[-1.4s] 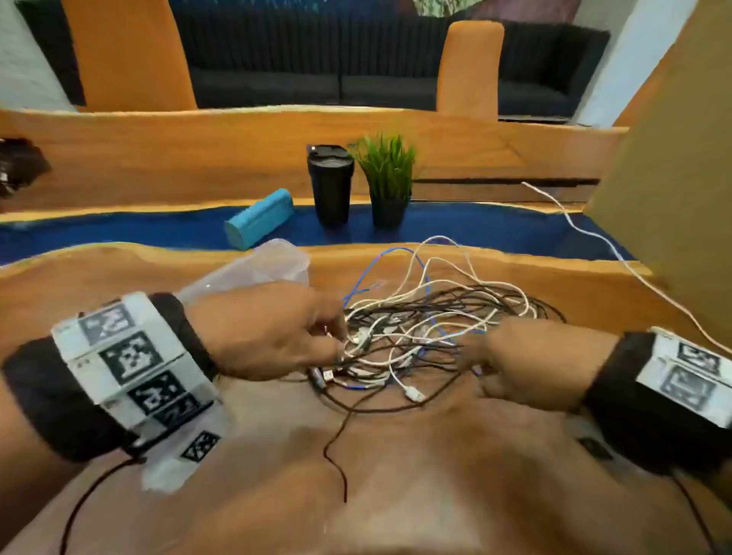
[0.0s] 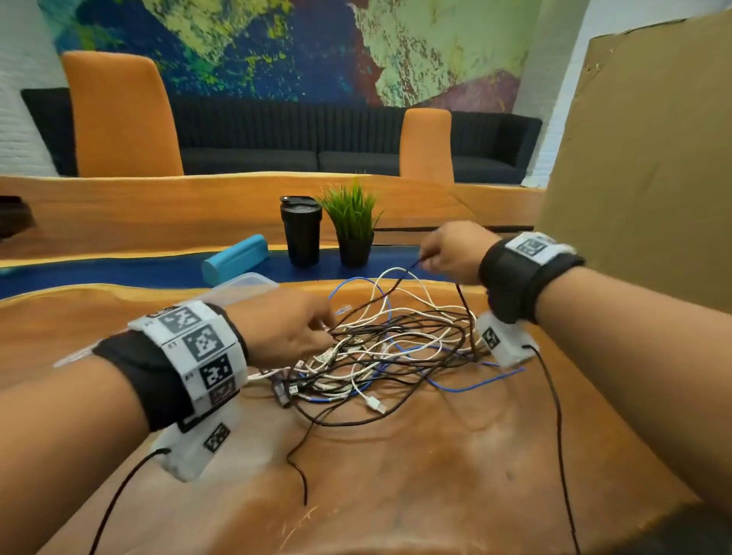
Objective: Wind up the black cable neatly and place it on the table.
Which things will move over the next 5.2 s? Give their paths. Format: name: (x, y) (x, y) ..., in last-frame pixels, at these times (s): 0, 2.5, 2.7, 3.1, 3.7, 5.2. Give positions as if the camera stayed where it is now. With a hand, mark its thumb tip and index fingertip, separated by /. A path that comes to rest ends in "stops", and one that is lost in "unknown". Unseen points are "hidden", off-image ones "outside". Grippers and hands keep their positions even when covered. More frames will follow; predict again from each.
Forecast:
black braided cable: (409, 271) hidden (401, 104) (454, 74) (422, 64) (372, 212)

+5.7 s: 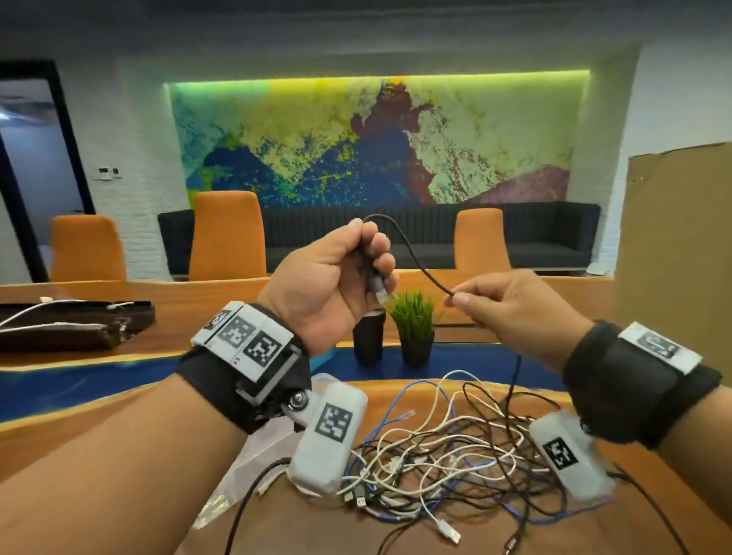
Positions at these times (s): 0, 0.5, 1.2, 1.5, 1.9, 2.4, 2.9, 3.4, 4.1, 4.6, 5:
black braided cable: (429, 277) (425, 294) (398, 268) (433, 304) (421, 292) (423, 291) (393, 307) (417, 288) (405, 310) (396, 297) (410, 302)
left hand: (362, 222)/(373, 232) (415, 280)/(419, 304) (385, 220)/(405, 229) (437, 272)/(442, 299) (419, 234)/(432, 252) (402, 257)/(415, 280) (383, 223)/(393, 239) (399, 244)/(409, 269) (408, 291)/(407, 326) (406, 251)/(400, 271) (410, 267)/(414, 298)
right hand: (455, 295)/(445, 303) (446, 272)/(452, 276) (432, 354)/(432, 364) (470, 254)/(471, 260) (440, 357)/(438, 360) (449, 258)/(450, 280) (419, 368)/(412, 377) (440, 277)/(432, 295) (450, 251)/(441, 254) (410, 351)/(406, 350) (442, 237)/(434, 242)

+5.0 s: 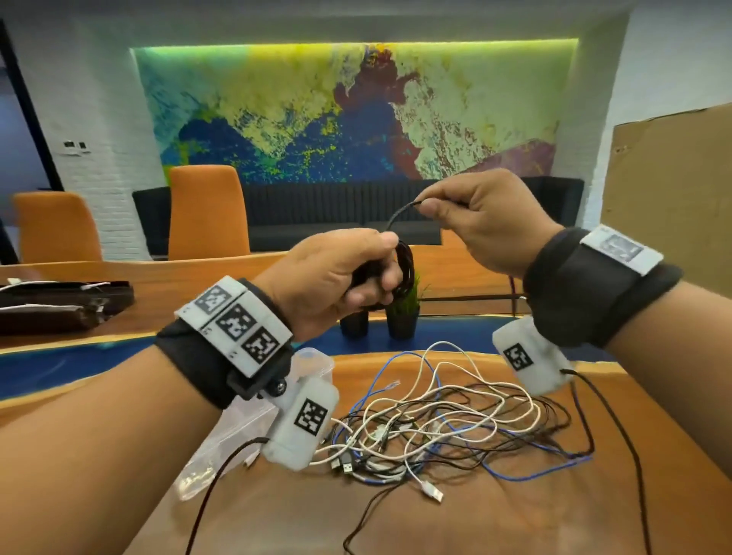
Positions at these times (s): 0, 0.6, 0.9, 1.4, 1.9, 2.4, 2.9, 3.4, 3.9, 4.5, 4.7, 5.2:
black braided cable: (391, 270) (384, 284) (353, 225) (386, 285) (388, 282) (388, 275) (393, 283) (398, 297) (401, 281) (305, 226) (327, 231) (412, 279)
left hand: (391, 233)/(395, 264) (407, 255)/(400, 286) (348, 182)/(358, 198) (383, 259)/(383, 286) (384, 231)/(388, 250) (373, 241)/(381, 261) (385, 246)/(387, 253) (385, 256)/(391, 261) (383, 260)/(391, 261) (288, 200)/(292, 201) (308, 209)/(313, 210) (392, 252)/(398, 256)
right hand: (425, 202)/(416, 209) (409, 230)/(406, 236) (400, 295)/(402, 308) (420, 218)/(415, 227) (381, 234)/(376, 258) (397, 261)/(375, 239) (416, 250)/(399, 235) (402, 266)/(383, 263) (419, 258)/(398, 247) (497, 328)/(487, 336) (490, 350)/(490, 356) (450, 260)/(437, 259)

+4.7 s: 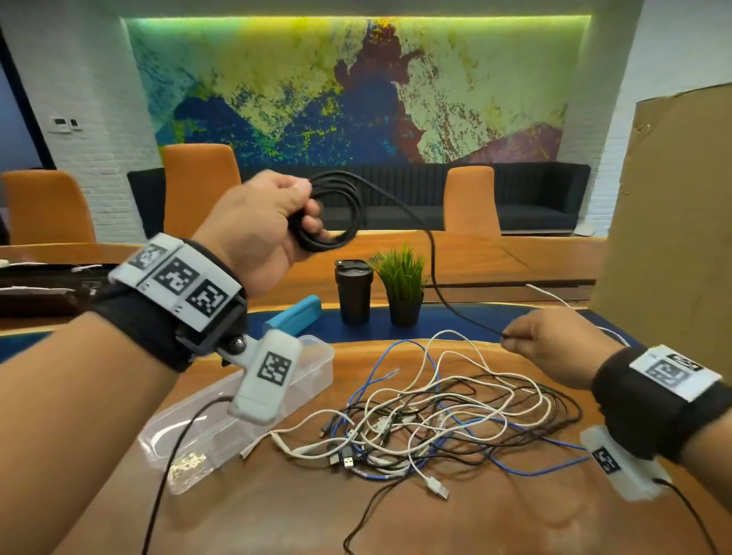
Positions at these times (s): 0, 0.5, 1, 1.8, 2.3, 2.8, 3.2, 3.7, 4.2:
black braided cable: (328, 211) (421, 264) (419, 271) (315, 192) (371, 200) (405, 226) (426, 242) (440, 249) (440, 243)
left hand: (307, 185)/(313, 185) (400, 233)/(407, 238) (395, 241)/(402, 244) (286, 165)/(294, 167) (342, 169)/(349, 173) (379, 195)/(384, 199) (399, 204)/(408, 211) (411, 208)/(419, 219) (404, 208)/(414, 217)
right hand: (502, 341)/(501, 347) (465, 244)/(449, 242) (413, 301)/(404, 284) (554, 249)/(541, 270) (459, 346)/(457, 339) (481, 295)/(483, 316) (517, 219)/(498, 227) (520, 223)/(500, 226) (445, 284)/(427, 263)

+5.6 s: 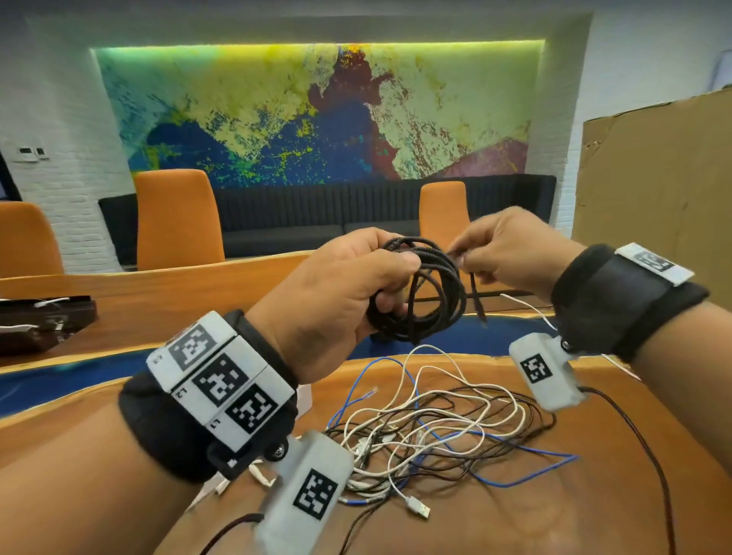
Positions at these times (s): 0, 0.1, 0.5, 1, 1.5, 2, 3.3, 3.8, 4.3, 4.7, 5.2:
black braided cable: (419, 289) (414, 286) (407, 284) (398, 290) (370, 287) (364, 269) (377, 281) (361, 262) (384, 291) (405, 301) (391, 303)
left hand: (420, 266)/(419, 261) (400, 250)/(408, 262) (391, 242)/(407, 254) (388, 255)/(395, 268) (361, 269)/(367, 281) (348, 252)/(366, 260) (359, 257)/(367, 277) (341, 243)/(359, 255) (375, 263)/(389, 273) (395, 273)/(409, 286) (384, 275)/(396, 281)
right hand: (456, 265)/(446, 265) (446, 310)/(436, 313) (422, 326)/(395, 281) (391, 306)/(395, 294) (396, 278)/(381, 282) (429, 328)/(414, 328) (406, 282)/(388, 283) (363, 332)/(354, 355) (372, 365)/(378, 381) (394, 305)/(390, 317) (381, 303)/(384, 286)

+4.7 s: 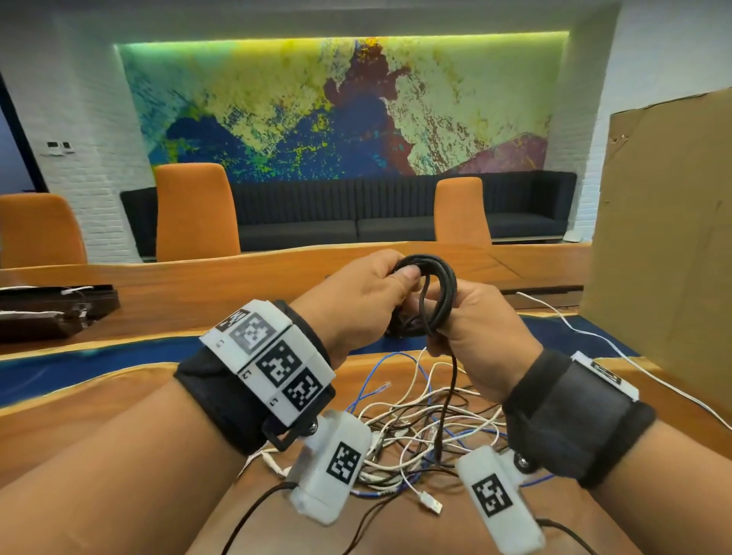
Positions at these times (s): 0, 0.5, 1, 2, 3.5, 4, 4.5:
black braided cable: (423, 294) (408, 296) (411, 302) (413, 306) (389, 342) stops
left hand: (414, 265)/(427, 279) (402, 267)/(414, 274) (404, 268)/(416, 287) (406, 276)/(424, 279) (391, 322)/(390, 319) (398, 326)/(402, 311) (398, 327)/(396, 305)
right hand: (411, 298)/(407, 310) (399, 295)/(402, 279) (427, 279)/(438, 292) (422, 290)/(407, 288) (428, 278)/(421, 286) (410, 307)/(402, 305) (405, 323)/(384, 320)

